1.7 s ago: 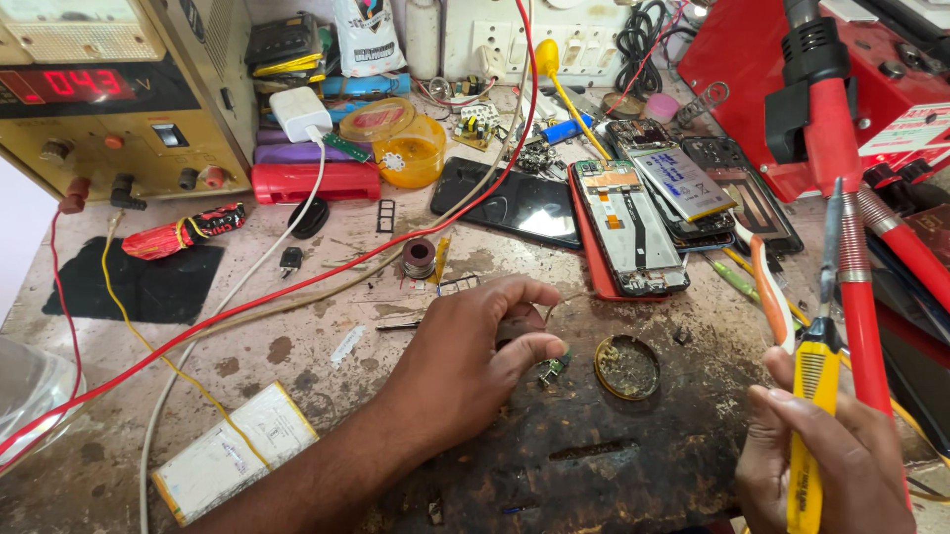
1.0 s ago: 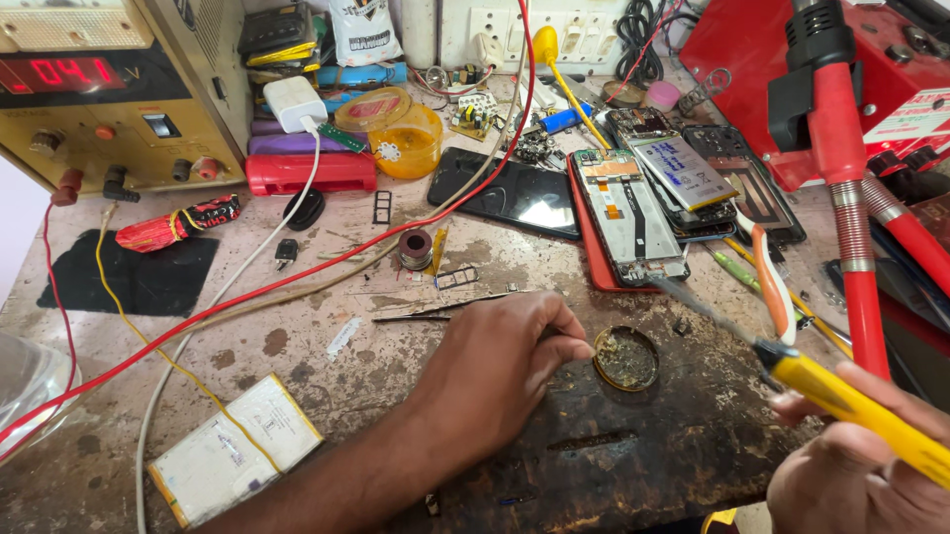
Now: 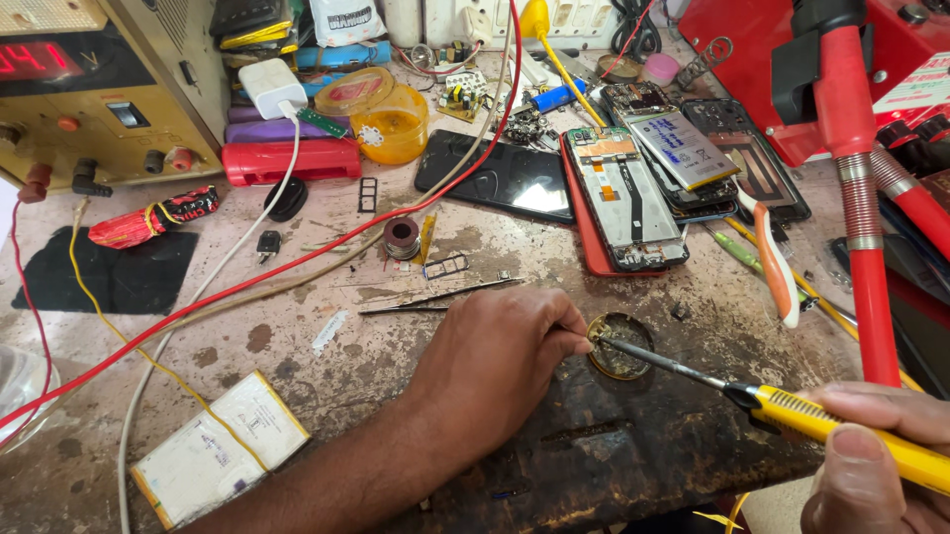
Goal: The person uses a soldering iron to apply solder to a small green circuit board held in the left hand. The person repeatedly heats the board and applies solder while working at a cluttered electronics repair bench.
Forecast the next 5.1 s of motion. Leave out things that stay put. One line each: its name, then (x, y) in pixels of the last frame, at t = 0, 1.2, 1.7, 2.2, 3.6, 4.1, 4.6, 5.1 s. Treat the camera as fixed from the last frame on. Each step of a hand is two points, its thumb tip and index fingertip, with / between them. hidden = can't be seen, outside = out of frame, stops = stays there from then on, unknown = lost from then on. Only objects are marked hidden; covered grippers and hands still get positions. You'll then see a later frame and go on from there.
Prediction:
yellow soldering iron: (772, 405) (817, 435) (803, 422) (814, 412) (715, 387) (714, 387) (731, 392) (712, 391)
short piece of solder wire: (597, 341) hidden (551, 332) hidden hidden hidden hidden hidden
left hand: (586, 345)/(570, 337) (529, 327)/(506, 333) (533, 326)/(517, 327) (518, 345)/(511, 341) (502, 340)/(490, 338) stops
right hand: (856, 425)/(849, 416) (884, 458)/(867, 436) (886, 456)/(865, 433) (899, 451)/(872, 426) (800, 402)/(794, 392) (796, 397)/(793, 389) (827, 405)/(807, 379) (794, 409)/(790, 395)

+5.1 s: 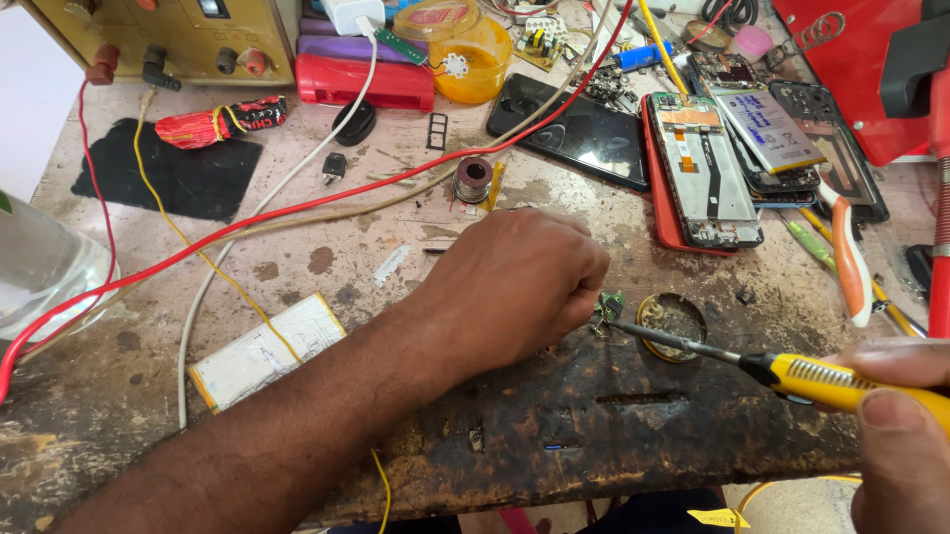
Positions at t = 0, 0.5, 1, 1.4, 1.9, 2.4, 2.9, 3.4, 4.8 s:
yellow soldering iron: (784, 372) (781, 377) (787, 378) (783, 377) (773, 385) (756, 385) (757, 383) (759, 382) (740, 392)
left hand: (580, 288)/(566, 293) (576, 290)/(562, 294) (581, 287)/(563, 292) (582, 291)/(565, 292) (577, 293)/(561, 294) (556, 298)/(552, 299) (570, 321)/(558, 310) (575, 317)/(562, 307) (586, 304)/(571, 290)
right hand: (881, 399)/(869, 386) (881, 409)/(870, 394) (892, 414)/(875, 398) (880, 408)/(871, 400) (854, 402)/(851, 390) (832, 410)/(842, 392) (830, 409)/(844, 391) (831, 413)/(851, 395) (796, 432)/(830, 394)

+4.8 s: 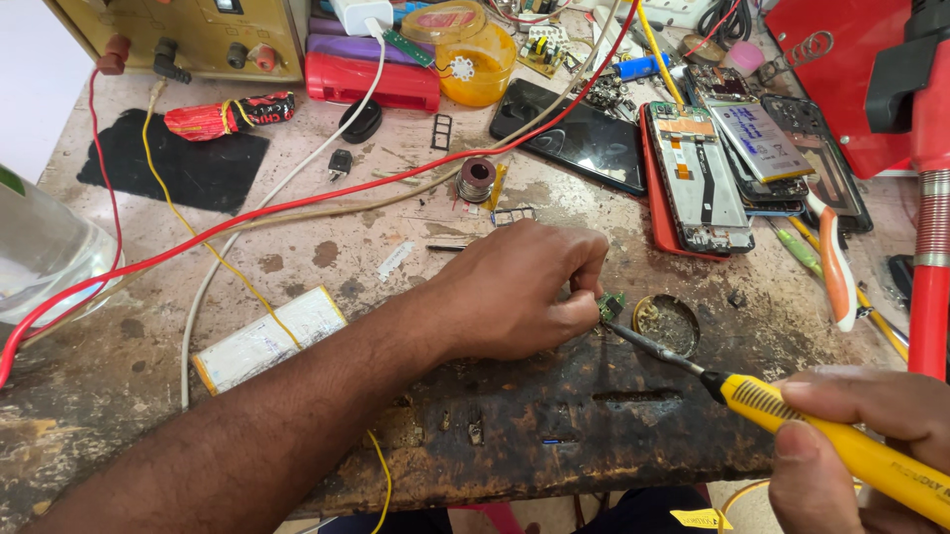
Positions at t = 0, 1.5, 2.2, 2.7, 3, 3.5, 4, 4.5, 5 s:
yellow soldering iron: (735, 392) (735, 396) (742, 404) (754, 402) (763, 396) (797, 391) (775, 388) (767, 385) (748, 388)
left hand: (587, 302)/(573, 289) (585, 332)/(566, 311) (585, 323)/(569, 308) (593, 306)/(575, 297) (580, 301)/(572, 292) (573, 295)/(566, 299) (585, 285)/(573, 287) stops
right hand: (789, 431)/(821, 394) (787, 426)/(814, 422) (799, 431)/(822, 430) (810, 427)/(829, 423) (840, 438)/(849, 432) (906, 428)/(886, 411) (859, 423)/(859, 414) (849, 408)/(849, 403) (820, 414)/(824, 401)

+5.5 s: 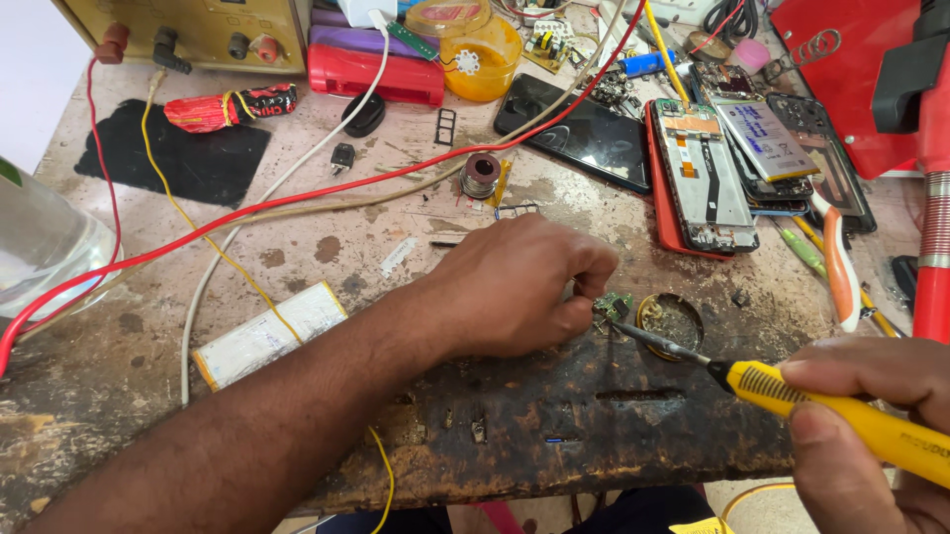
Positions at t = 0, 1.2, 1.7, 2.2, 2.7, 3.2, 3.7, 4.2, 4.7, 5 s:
yellow soldering iron: (741, 378) (728, 377) (732, 388) (753, 389) (794, 385) (771, 378) (767, 375) (755, 372) (744, 361) (738, 352)
left hand: (572, 304)/(567, 303) (580, 324)/(563, 306) (581, 332)/(568, 315) (592, 309)/(583, 296) (572, 306)/(568, 301) (570, 299)/(568, 298) (574, 300)/(572, 299) (573, 299)/(568, 298) (569, 306)/(564, 305) (567, 308)/(562, 304)
right hand: (813, 411)/(818, 382) (785, 403)/(810, 388) (784, 414)/(805, 389) (818, 420)/(836, 408) (891, 421)/(881, 409) (848, 409)/(850, 399) (840, 400)/(841, 384) (825, 391)/(831, 380) (812, 389)/(818, 359) (809, 380)/(810, 334)

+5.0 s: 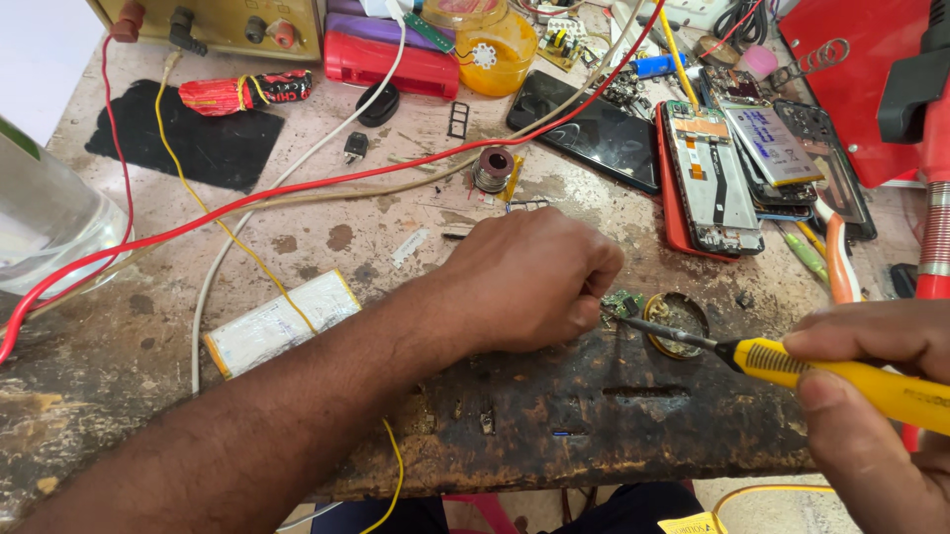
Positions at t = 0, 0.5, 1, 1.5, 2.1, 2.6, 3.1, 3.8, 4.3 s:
yellow soldering iron: (748, 356) (745, 353) (741, 355) (741, 356) (737, 359) (743, 367) (814, 352) (781, 354) (771, 355)
left hand: (579, 306)/(574, 302) (591, 314)/(582, 303) (595, 314)/(582, 298) (598, 314)/(585, 300) (598, 311)/(585, 298) (594, 323)/(583, 312) (584, 299)/(572, 295) (588, 314)/(573, 309) (589, 318)/(573, 313)
right hand: (820, 386)/(822, 340) (814, 379)/(813, 334) (807, 379)/(811, 341) (801, 381)/(809, 340) (794, 383)/(804, 342) (816, 398)/(824, 367) (918, 381)/(900, 360) (866, 374)/(866, 346) (852, 375)/(853, 346)

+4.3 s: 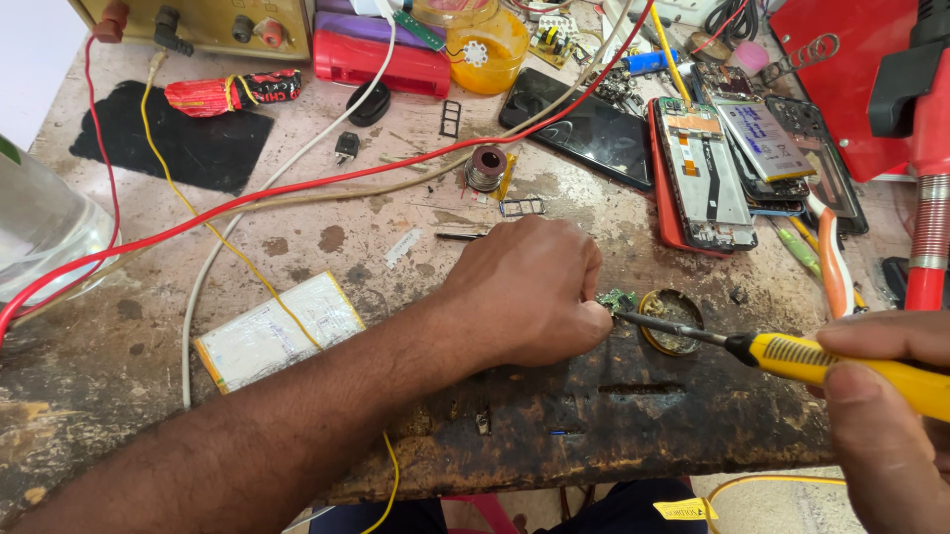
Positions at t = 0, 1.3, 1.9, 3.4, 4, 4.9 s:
left hand: (582, 316)/(567, 311) (571, 316)/(546, 309) (558, 326)/(552, 323) (557, 341)/(553, 341) (559, 346)/(556, 347) (555, 347)/(552, 348)
right hand: (843, 369)/(844, 340) (823, 368)/(830, 332) (826, 372)/(835, 334) (825, 368)/(832, 328) (835, 366)/(837, 329) (831, 361)/(840, 323)

